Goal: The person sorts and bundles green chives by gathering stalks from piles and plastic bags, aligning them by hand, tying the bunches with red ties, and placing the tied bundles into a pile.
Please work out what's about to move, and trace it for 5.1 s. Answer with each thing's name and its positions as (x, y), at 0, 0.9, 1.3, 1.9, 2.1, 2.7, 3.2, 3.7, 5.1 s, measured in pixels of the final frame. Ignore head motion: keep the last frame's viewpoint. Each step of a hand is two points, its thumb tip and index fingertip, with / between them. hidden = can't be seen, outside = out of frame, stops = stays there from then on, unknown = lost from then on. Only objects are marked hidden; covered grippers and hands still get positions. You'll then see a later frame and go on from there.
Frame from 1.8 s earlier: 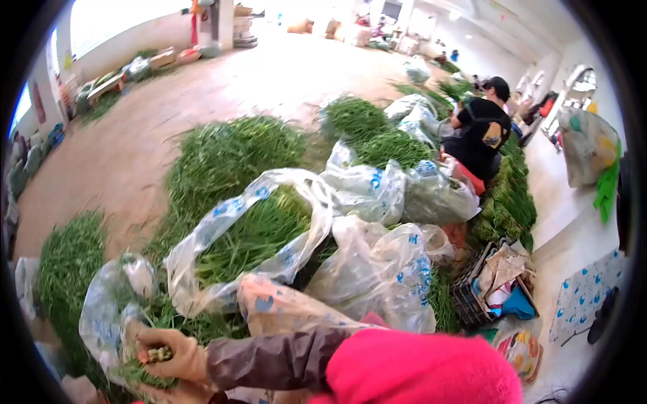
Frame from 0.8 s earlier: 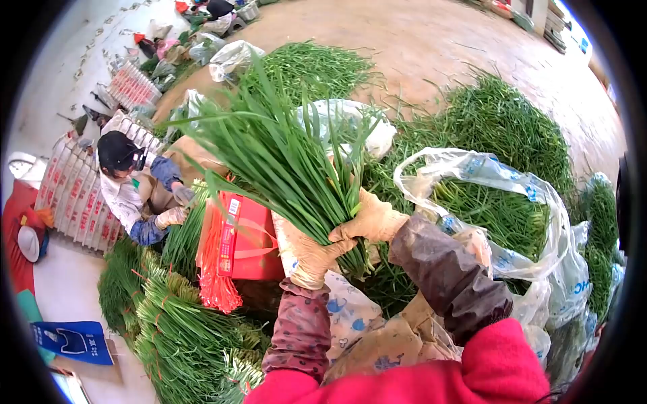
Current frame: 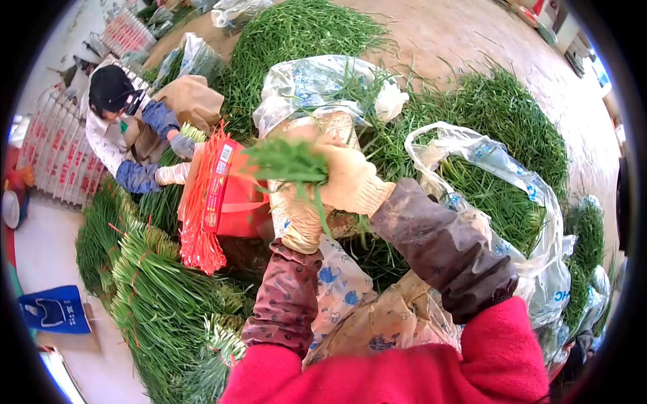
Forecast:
bunch of green chives: (291, 167) (349, 273) (359, 244) (363, 272) (344, 280) (324, 311) (341, 304) (347, 299) (319, 258)
left hand: (321, 184)/(302, 157) (331, 258)/(371, 246) (357, 268)/(384, 257) (347, 340)/(357, 314) (337, 346)/(342, 329) (319, 365)/(329, 354) (323, 370)/(328, 341) (303, 348)/(307, 305) (265, 295)/(286, 254)
right hand: (303, 190)/(293, 149) (339, 305)/(329, 281) (386, 357)/(369, 344) (443, 241)/(390, 217) (425, 207)/(406, 197) (373, 275)/(361, 253) (395, 253)/(383, 226) (379, 230)/(373, 226) (360, 247)/(366, 236)

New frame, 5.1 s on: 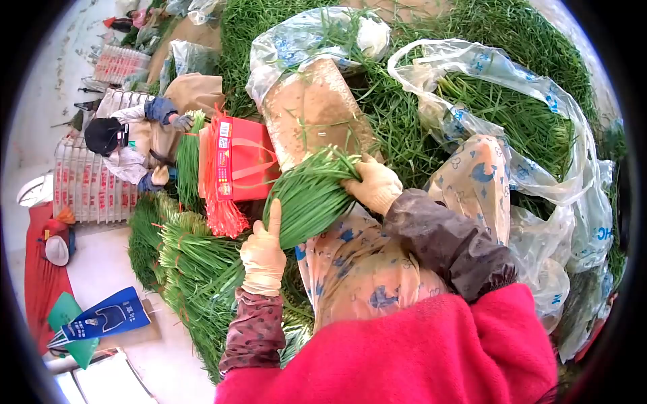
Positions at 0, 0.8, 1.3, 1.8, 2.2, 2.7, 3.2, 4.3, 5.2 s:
bunch of green chives: (308, 200) (314, 225) (314, 229) (319, 234) (318, 234) (313, 232) (306, 230) (280, 200) (310, 212)
left hand: (267, 244)/(272, 201) (262, 246)/(287, 212) (253, 256)/(282, 226) (251, 263)/(279, 232) (248, 264)/(277, 234) (245, 265)/(268, 233) (240, 269)/(256, 232) (250, 249)/(244, 214) (297, 265)/(296, 249)
right hand: (347, 182)/(357, 171) (334, 183)/(332, 178) (393, 150)/(402, 142) (379, 168)/(384, 166) (352, 180)/(351, 168) (359, 208)/(367, 203) (371, 201)/(364, 183) (376, 204)/(370, 195) (342, 137)/(330, 124)

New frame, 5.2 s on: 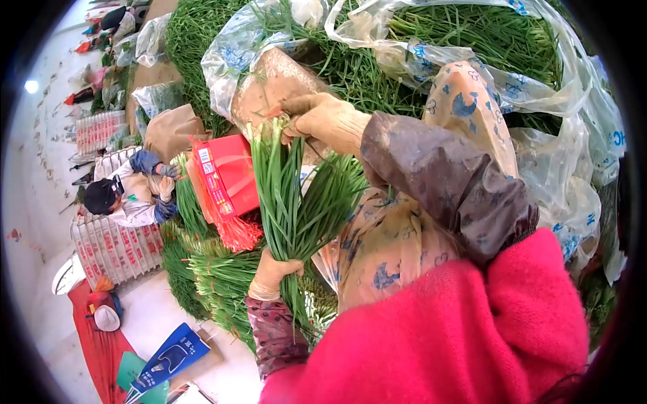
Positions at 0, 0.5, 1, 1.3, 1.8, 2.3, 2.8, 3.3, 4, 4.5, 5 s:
bunch of green chives: (298, 207) (292, 221) (302, 227) (308, 223) (310, 227) (312, 231) (317, 230) (322, 236) (326, 234) (310, 233) (259, 206)
left hand: (302, 262)/(298, 247) (298, 278)/(301, 259) (309, 286)/(315, 268) (320, 278)/(334, 264) (322, 284)/(336, 268) (324, 286)/(337, 267) (323, 293)/(339, 273) (328, 297)/(339, 277) (331, 301)/(341, 277) (318, 297)/(334, 275) (289, 279)/(306, 247)
right hand: (285, 131)/(272, 123) (321, 86)/(320, 64) (311, 106)/(307, 97) (347, 78)/(349, 82) (333, 150)/(325, 135) (334, 190)/(325, 164) (351, 118)/(352, 114) (293, 185)/(300, 175) (327, 159)/(312, 145) (319, 68)/(323, 63) (314, 156)/(293, 188)

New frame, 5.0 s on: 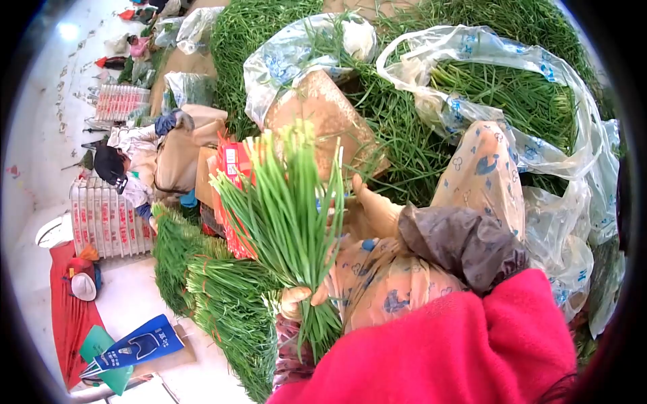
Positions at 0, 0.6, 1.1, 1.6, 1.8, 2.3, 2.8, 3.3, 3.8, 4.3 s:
bunch of green chives: (288, 217) (373, 245) (392, 249) (392, 261) (379, 253) (372, 252) (356, 254) (365, 257) stops
left hand: (305, 293)/(324, 266) (347, 314)/(333, 269) (360, 287)/(382, 226) (380, 307)/(381, 240) (379, 300)/(365, 241) (374, 291)/(351, 242) (342, 285)/(348, 252) (353, 293)/(349, 256) (359, 287)/(346, 250) (347, 282)/(354, 250)
right hand: (352, 182)/(323, 207) (368, 162)/(335, 198) (383, 167)/(354, 208) (430, 209)/(421, 202) (429, 118)/(417, 120) (373, 204)/(381, 199) (403, 151)/(403, 115) (395, 130)/(391, 123) (380, 228)/(380, 216) (374, 56)/(374, 37)

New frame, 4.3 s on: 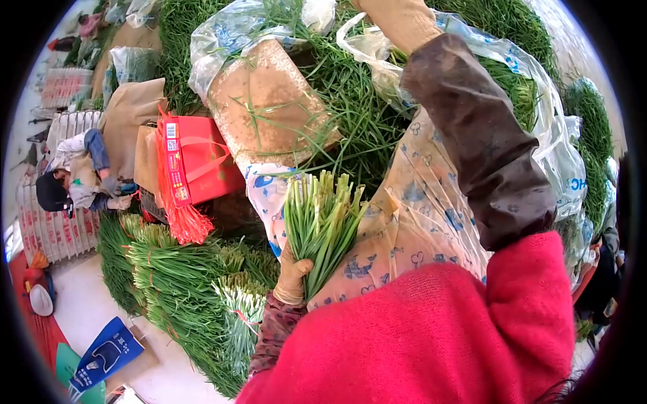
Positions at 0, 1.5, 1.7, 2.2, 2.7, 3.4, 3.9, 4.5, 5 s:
bunch of green chives: (321, 230) (325, 153) (267, 73) (232, 114) (284, 189) (292, 180) (299, 196) (311, 160) (365, 112)
left hand: (309, 262)/(310, 226) (320, 249)/(266, 207) (299, 252)/(245, 214) (274, 192)/(138, 125) (200, 223)/(209, 172) (225, 197)/(222, 180) (197, 228)/(191, 233) (186, 255)/(182, 251) (252, 113)/(255, 109)
right hand: (350, 19)/(353, 1) (317, 67)/(310, 49) outside (142, 144)/(122, 96) (176, 178)/(168, 82) (299, 225)/(279, 177) (299, 245)/(281, 197) (283, 170)/(279, 137) (341, 94)/(359, 75)

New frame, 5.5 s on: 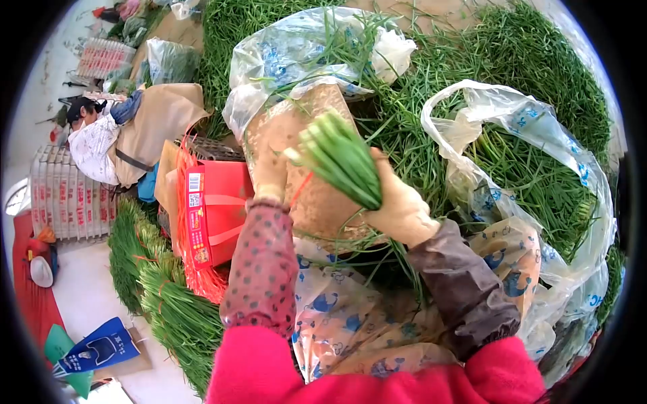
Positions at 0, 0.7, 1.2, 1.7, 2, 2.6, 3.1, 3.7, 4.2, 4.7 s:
bunch of green chives: (349, 172) (352, 205) (352, 197) stops
bunch of green chives: hidden hidden hidden hidden hidden (512, 176) (571, 205) hidden (240, 331) (213, 258)
red tie: (300, 190) (330, 134) (330, 134) (330, 134) (330, 134) (330, 134) hidden hidden hidden hidden
clear plastic bag with blue print, holding chives: (526, 182) (526, 182) (536, 186) (534, 190) (540, 195) (549, 196) (531, 235) stops
left hand: (284, 156)/(274, 144) (311, 238)/(301, 215) (463, 189)/(491, 178) (444, 219)/(440, 220) (442, 224)/(438, 225) (450, 247)/(475, 214) (494, 245)/(497, 204) (424, 401)/(489, 322) (246, 320)/(261, 290) (289, 313)/(269, 278)
right hand: (370, 215)/(379, 152) (366, 188)/(366, 135) (502, 232)/(497, 220) (480, 189)/(483, 160) (452, 187)/(452, 171) (511, 188)/(510, 158) (581, 178)/(590, 155) unknown

